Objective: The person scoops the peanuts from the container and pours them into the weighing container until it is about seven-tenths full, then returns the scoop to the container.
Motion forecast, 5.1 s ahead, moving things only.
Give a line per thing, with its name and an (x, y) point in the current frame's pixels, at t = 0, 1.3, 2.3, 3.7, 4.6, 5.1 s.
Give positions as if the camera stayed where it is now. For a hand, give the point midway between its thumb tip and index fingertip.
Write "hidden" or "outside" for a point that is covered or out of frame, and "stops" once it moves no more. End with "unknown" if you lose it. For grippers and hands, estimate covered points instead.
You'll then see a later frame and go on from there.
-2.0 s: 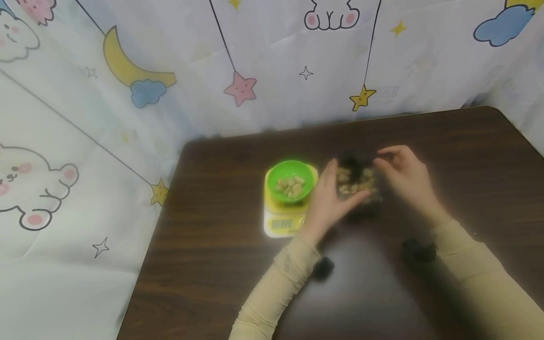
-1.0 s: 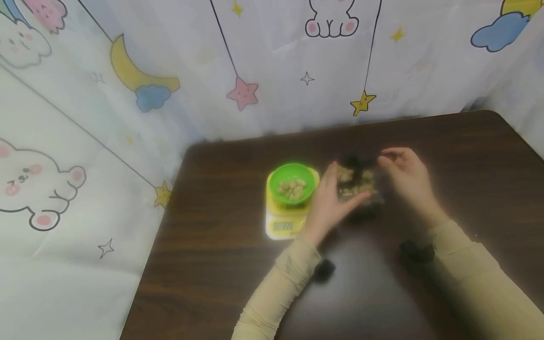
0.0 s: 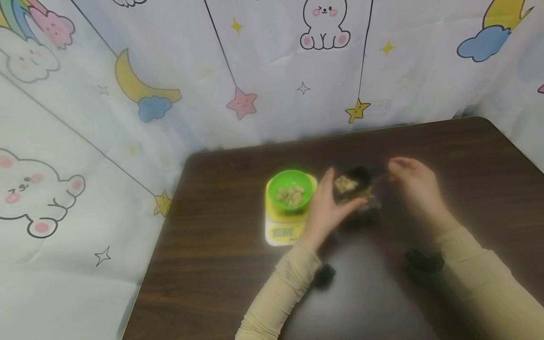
black plastic scoop: (363, 177) (368, 176) (348, 157) (312, 167) stops
right hand: (393, 163) (401, 165) (379, 145) (340, 150) stops

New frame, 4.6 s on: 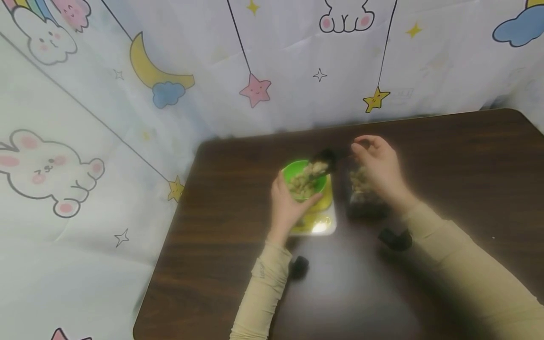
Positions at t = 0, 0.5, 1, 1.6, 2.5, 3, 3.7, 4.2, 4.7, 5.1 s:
black plastic scoop: (328, 160) (328, 159) (330, 159) (343, 149) (393, 140) (398, 146) (393, 153) (388, 157) (386, 162) (387, 162)
left hand: (302, 181) (302, 181) (301, 179) (315, 170) (353, 169) (364, 172) stops
right hand: (356, 142) (355, 142) (357, 141) (376, 130) (432, 118) (433, 122) (412, 125) (406, 127) (393, 139) (393, 141)

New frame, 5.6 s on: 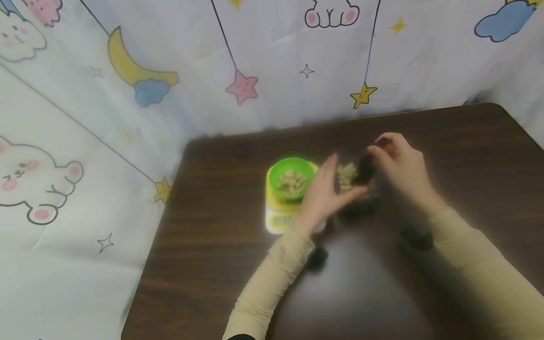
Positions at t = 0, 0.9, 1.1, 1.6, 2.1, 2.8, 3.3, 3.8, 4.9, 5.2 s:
right hand: (376, 144) (381, 143) (381, 144) (380, 145) (379, 146) (392, 146) (398, 149) (404, 152) (408, 151) (410, 148)

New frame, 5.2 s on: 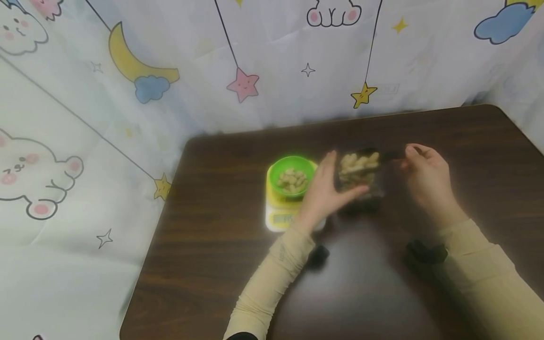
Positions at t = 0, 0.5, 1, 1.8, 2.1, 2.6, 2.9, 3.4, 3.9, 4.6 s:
black plastic scoop: (373, 160) (367, 153) (350, 147) (332, 151) (325, 154) (320, 159) (319, 159) (320, 160) (321, 157) (321, 153)
left hand: (353, 167) (342, 160) (326, 156) (292, 165) (288, 168) (291, 174) unknown
right hand: (410, 147) (404, 138) (384, 133) (364, 134) (356, 136) (351, 138) (350, 139) (347, 139) (347, 138) (352, 136)

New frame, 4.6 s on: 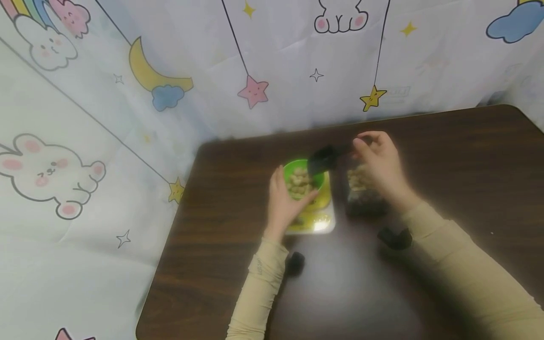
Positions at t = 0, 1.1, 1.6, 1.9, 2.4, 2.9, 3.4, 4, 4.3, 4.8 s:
black plastic scoop: (329, 156) (373, 142) (382, 146) (383, 152) (376, 164) stops
left hand: (301, 177) (336, 166) (354, 168) (359, 169) (359, 171) unknown
right hand: (360, 138) (409, 123) (414, 128) (407, 131) (391, 140) (391, 145) (391, 144) (389, 144) (391, 143) (393, 141)

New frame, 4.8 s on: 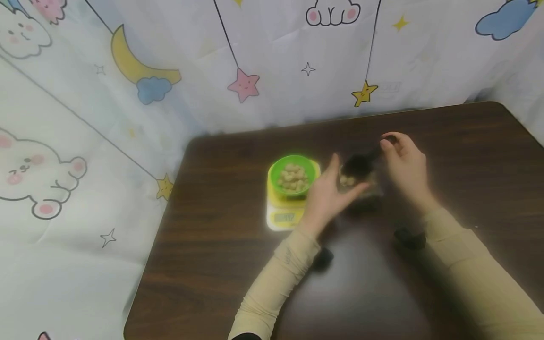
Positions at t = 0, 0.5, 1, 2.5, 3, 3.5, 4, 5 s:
black plastic scoop: (364, 161) (361, 160) (361, 160) (360, 158) (362, 158) (369, 155) (361, 142) (318, 154)
left hand: (354, 169) (354, 169) (354, 168) (353, 169) (353, 169) (353, 170) (320, 163) (292, 174)
right hand: (384, 138) (381, 140) (382, 140) (386, 141) (396, 142) (405, 143) (397, 127) (343, 131)

